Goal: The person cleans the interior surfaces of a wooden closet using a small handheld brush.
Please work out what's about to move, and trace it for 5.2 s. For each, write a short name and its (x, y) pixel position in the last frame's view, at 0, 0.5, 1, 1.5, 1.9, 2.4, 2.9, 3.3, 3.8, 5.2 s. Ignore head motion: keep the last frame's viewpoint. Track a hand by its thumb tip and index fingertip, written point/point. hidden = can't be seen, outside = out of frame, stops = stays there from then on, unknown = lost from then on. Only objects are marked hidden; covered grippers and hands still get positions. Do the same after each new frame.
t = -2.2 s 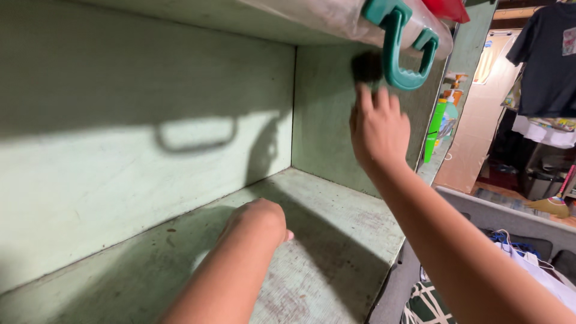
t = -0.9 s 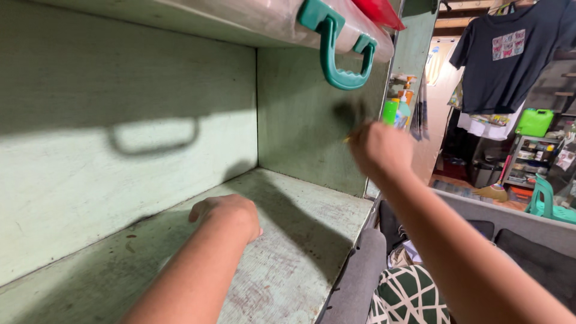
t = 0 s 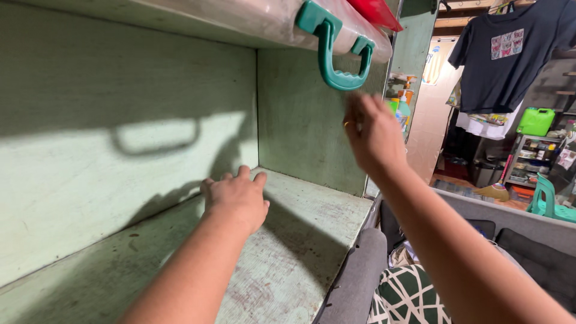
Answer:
small green-bristled hand broom: (355, 108) (338, 173) (396, 177) (273, 150) (317, 174) (400, 180) (298, 170) (351, 153) (378, 118) (247, 187)
left hand: (265, 205)/(256, 180) (270, 199)/(267, 180) (271, 204)/(283, 202) (269, 234)/(270, 221) (268, 232)/(273, 217) (261, 216)/(273, 213) (261, 219)/(272, 219) (262, 220)/(274, 219) (261, 220)/(272, 220) (176, 203)/(181, 206)
right hand: (349, 123)/(352, 115) (345, 143)/(347, 160) (362, 144)/(367, 141) (284, 142)/(280, 141) (327, 166)/(324, 164) (363, 146)/(382, 152) (298, 158)/(304, 158) (349, 120)/(356, 122) (402, 119)/(400, 121) (259, 142)/(253, 159)

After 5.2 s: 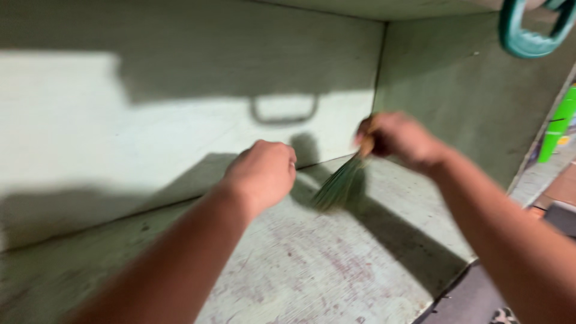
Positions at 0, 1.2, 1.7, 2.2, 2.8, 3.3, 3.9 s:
small green-bristled hand broom: (350, 168) (304, 163) (339, 150) (355, 131) (183, 293) outside hidden
left hand: (288, 168)/(291, 172) (195, 205)/(227, 181) (203, 218)/(230, 202) (190, 209)/(205, 199) (120, 245)/(129, 236) outside unknown
right hand: (372, 122)/(361, 140) (315, 155)/(311, 156) (345, 151)/(347, 147) (351, 114)/(354, 116) (175, 252)/(171, 274) outside unknown

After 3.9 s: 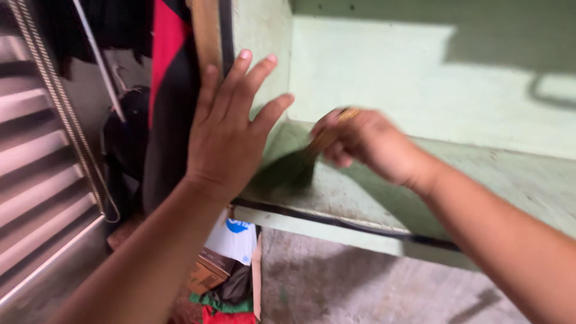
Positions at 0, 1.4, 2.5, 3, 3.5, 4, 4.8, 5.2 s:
small green-bristled hand broom: (301, 162) (304, 143) (363, 100) (352, 151) (408, 127) (404, 151) (417, 139) (374, 146)
left hand: (265, 121)/(284, 104) (241, 136)/(274, 102) (293, 155)/(306, 130) (303, 165)/(310, 147) (348, 155)/(353, 144) (376, 164)/(374, 143) (427, 130)/(420, 123) (393, 148)/(387, 140)
right hand: (332, 121)/(317, 137) (322, 91)/(309, 114) (384, 75)/(373, 86) (357, 146)/(352, 151) (441, 93)/(424, 103) (413, 147)/(401, 150) (540, 118)/(509, 108) (521, 150)/(503, 146)

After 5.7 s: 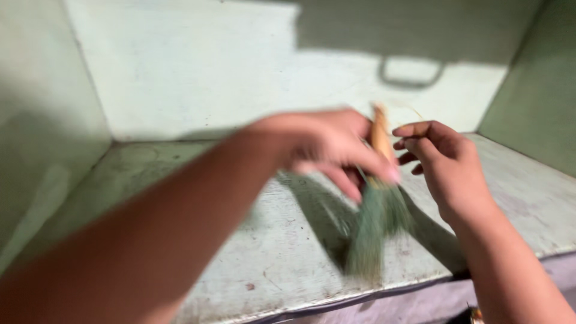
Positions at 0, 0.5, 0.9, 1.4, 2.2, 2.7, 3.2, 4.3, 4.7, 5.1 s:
small green-bristled hand broom: (380, 196) (320, 134) (446, 183) (382, 111) (420, 81) (571, 186) (496, 89) (543, 113) (539, 160) outside
left hand: (387, 174)/(384, 164) (326, 141)/(324, 127) (450, 159)/(451, 147) (367, 122)/(368, 118) (408, 81)/(409, 94) outside/(564, 159) (487, 92)/(480, 101) (526, 115)/(526, 117) outside outside
right hand: (412, 139)/(400, 136) (438, 160)/(432, 147) (540, 181)/(522, 167) (549, 220)/(530, 205) outside outside (575, 249)/(561, 229) outside/(570, 262) outside outside

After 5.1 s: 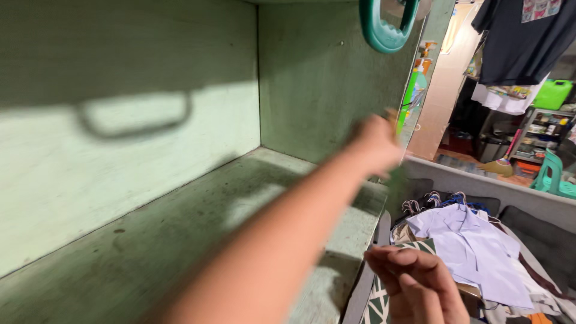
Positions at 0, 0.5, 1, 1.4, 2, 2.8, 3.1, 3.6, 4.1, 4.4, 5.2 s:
small green-bristled hand broom: (396, 167) (271, 186) (364, 267) (258, 280) outside (339, 149) outside outside (141, 233) (181, 190) (168, 192)
left hand: (411, 152)/(394, 140) (318, 174)/(317, 174) (370, 226)/(372, 215) outside outside outside unknown
right hand: (409, 281)/(400, 259) (399, 301)/(391, 276) outside/(475, 322) outside/(186, 302) outside (330, 174)/(337, 170) outside outside unknown

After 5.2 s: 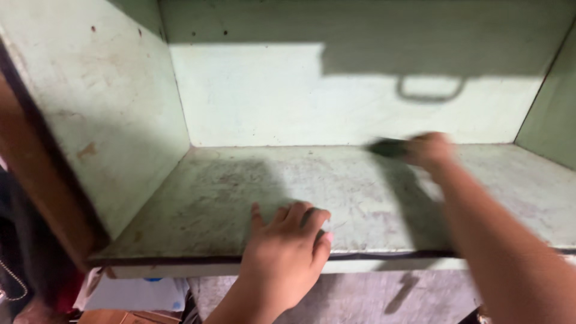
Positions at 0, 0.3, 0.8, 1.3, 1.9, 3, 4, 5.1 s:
small green-bristled hand broom: (400, 148) (569, 148) (411, 143) (237, 152) (200, 168) (326, 132) outside hidden
left hand: (326, 236)/(321, 215) (328, 214)/(314, 206) (314, 205)/(305, 201) (204, 200)/(203, 200) (142, 193)/(145, 170) (232, 161)/(240, 162) outside unknown
right hand: (403, 153)/(408, 148) (521, 150)/(526, 153) (415, 142)/(418, 152) (270, 142)/(267, 138) (211, 166)/(212, 161) (332, 125)/(335, 122) outside unknown

